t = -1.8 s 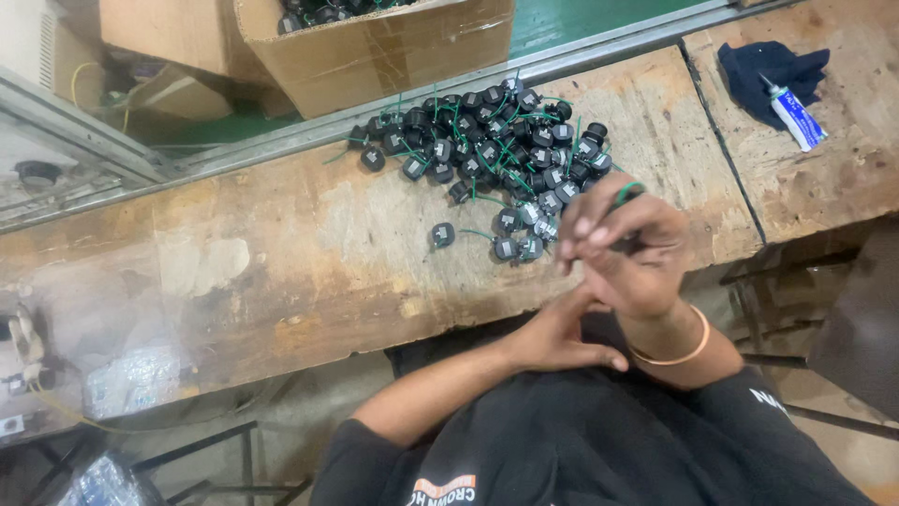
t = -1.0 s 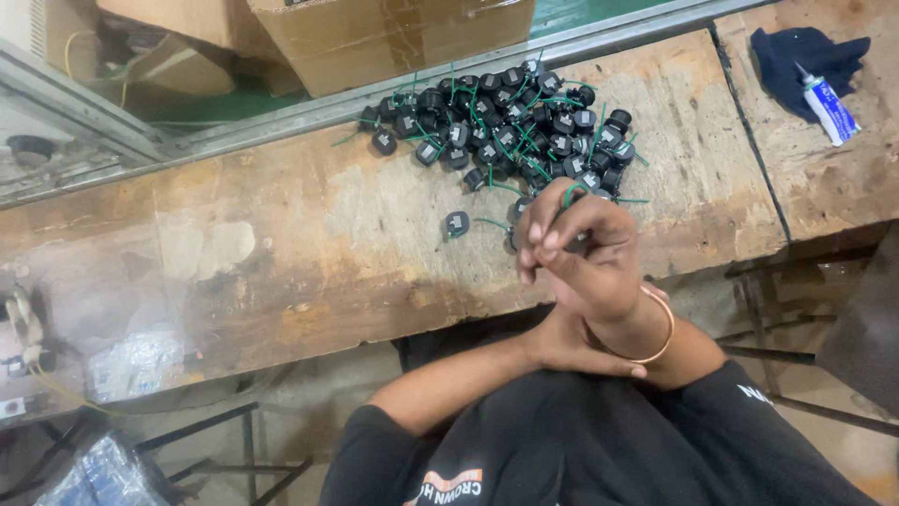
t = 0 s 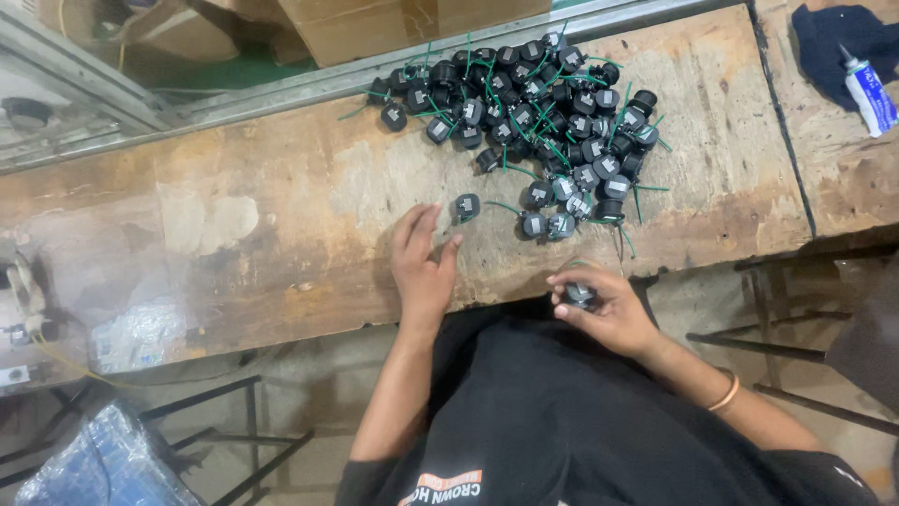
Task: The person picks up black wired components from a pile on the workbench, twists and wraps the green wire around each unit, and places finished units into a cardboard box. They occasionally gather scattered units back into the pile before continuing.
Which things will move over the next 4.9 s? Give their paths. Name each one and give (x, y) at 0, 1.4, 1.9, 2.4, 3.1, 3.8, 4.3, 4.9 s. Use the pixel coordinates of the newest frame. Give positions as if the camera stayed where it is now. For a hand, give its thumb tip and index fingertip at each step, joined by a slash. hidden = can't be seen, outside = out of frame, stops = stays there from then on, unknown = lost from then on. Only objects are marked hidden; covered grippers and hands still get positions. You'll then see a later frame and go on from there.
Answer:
black component with green wire: (466, 207) (577, 301) (578, 286) (567, 309) (563, 304) (589, 313) (571, 273) (582, 278)
black component with green wire: (534, 225) (533, 230) (548, 276) (535, 308) (535, 299) (552, 310) (546, 256) (556, 263)
black component with green wire: (559, 226) (559, 226) (559, 226) (559, 226) (559, 226) (541, 226) (529, 284) (531, 287)
left hand: (457, 239)/(446, 219) (523, 244)/(523, 215) (534, 276)/(522, 274) (520, 257)/(530, 245) (537, 283)/(521, 275) (530, 226)/(533, 217) (526, 255)/(523, 248) (536, 273)/(514, 264)
right hand: (559, 311)/(553, 288) (534, 323)/(548, 303) (540, 303)/(530, 269) (536, 335)/(530, 306) (531, 317)/(529, 282) (542, 329)/(534, 298) (539, 283)/(529, 245) (547, 288)/(542, 253)

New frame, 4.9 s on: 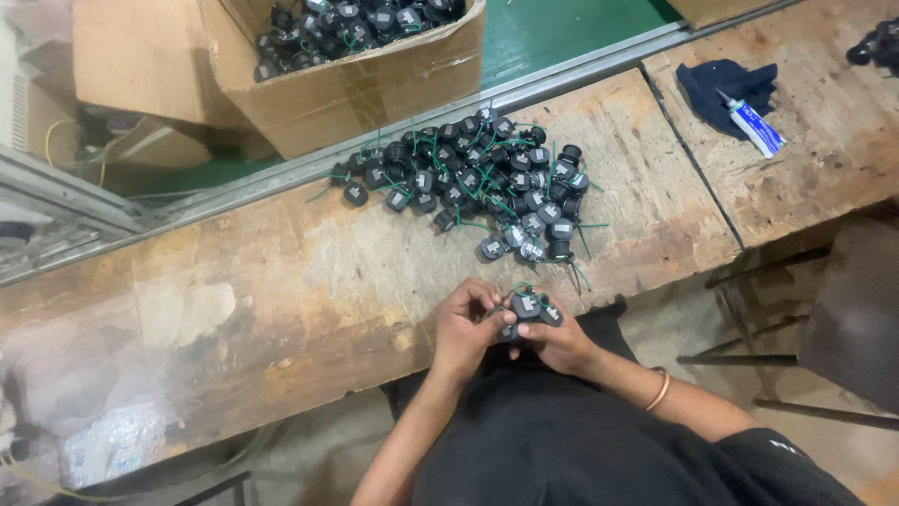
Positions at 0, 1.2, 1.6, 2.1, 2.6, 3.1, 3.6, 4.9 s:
black component with green wire: (549, 313) (563, 302) (563, 308) (555, 314) (531, 315) (535, 315) (535, 320) hidden
black component with green wire: (525, 304) (546, 284) (548, 289) (535, 297) (505, 292) (509, 299) (509, 307) hidden
black component with green wire: (507, 330) (519, 316) (517, 321) (516, 340) hidden hidden hidden hidden
black component with green wire: (444, 221) (444, 221) (444, 221) (462, 268) (483, 324) (504, 332) (502, 346) hidden
left hand: (511, 317)/(489, 311) (505, 310)/(508, 295) (507, 292)/(487, 292) (462, 263)/(442, 217) (466, 317)/(464, 305) (482, 327)/(500, 311) (503, 325)/(487, 326) (429, 276)/(424, 272)
right hand: (526, 330)/(515, 296) (536, 318)/(532, 277) (534, 322)/(531, 283) (534, 327)/(517, 290) (517, 327)/(496, 279) (519, 329)/(494, 285) (519, 336)/(494, 294) (337, 21)/(330, 20)

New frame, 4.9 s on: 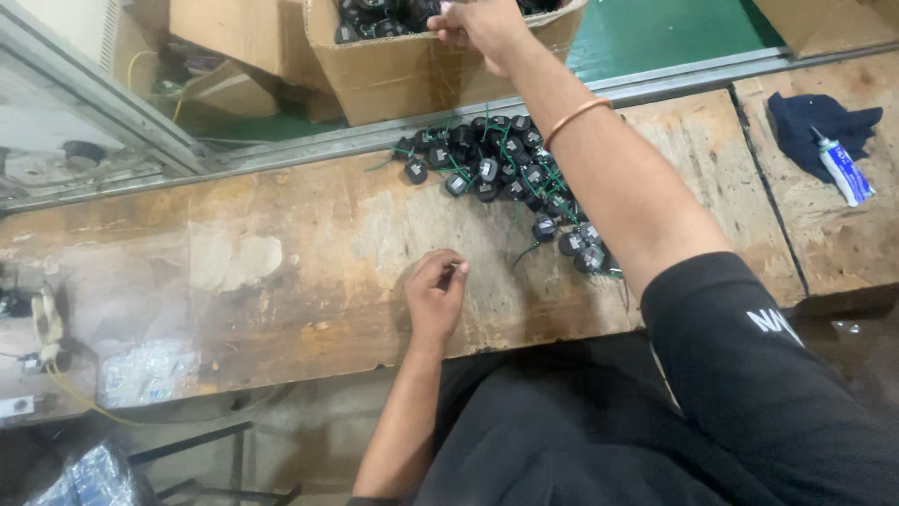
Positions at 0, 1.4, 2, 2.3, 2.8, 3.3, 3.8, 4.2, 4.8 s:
black component with green wire: (416, 171) (449, 207) (526, 293) (520, 304) (536, 299) hidden hidden hidden hidden
black component with green wire: (457, 184) (457, 184) (457, 184) (457, 184) (458, 205) (547, 279) (542, 284) (544, 292) (551, 283)
left hand: (465, 265)/(461, 260) (446, 204)/(436, 182) (510, 298)/(509, 288) (506, 264)/(498, 265) (458, 211)/(445, 179) (524, 273)/(516, 264) (512, 288)/(518, 269) (506, 261)/(490, 254) (449, 216)/(454, 200)
right hand: outside (521, 305)/(511, 278) (514, 311)/(509, 283) (518, 318)/(509, 289) (518, 313)/(512, 280) (524, 300)/(516, 261) (521, 302)/(522, 269) (521, 306)/(526, 276) (522, 299)/(518, 265)

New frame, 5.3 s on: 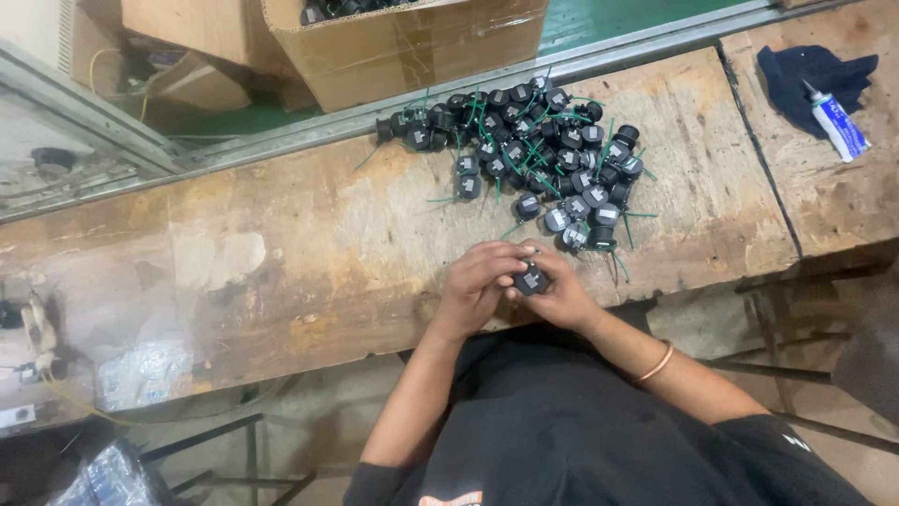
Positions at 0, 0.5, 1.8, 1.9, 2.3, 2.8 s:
black component with green wire: (531, 280) (537, 288) (552, 284) (566, 270) (563, 261) (568, 261)
black component with green wire: (468, 187) (468, 186) (525, 280) (542, 265) (543, 248) (550, 246)
black component with green wire: (468, 166) (468, 166) (468, 166) (468, 166) (477, 193) (527, 266)
left hand: (516, 276)/(518, 265) (481, 205)/(468, 184) (461, 221)/(448, 228) (442, 206)/(430, 207) (472, 203)/(474, 192) (514, 241)/(521, 230)
right hand: (511, 295)/(512, 264) (502, 304)/(518, 284) (519, 300)/(513, 269) (541, 281)/(525, 255) (544, 269)/(528, 239) (537, 272)/(534, 228)

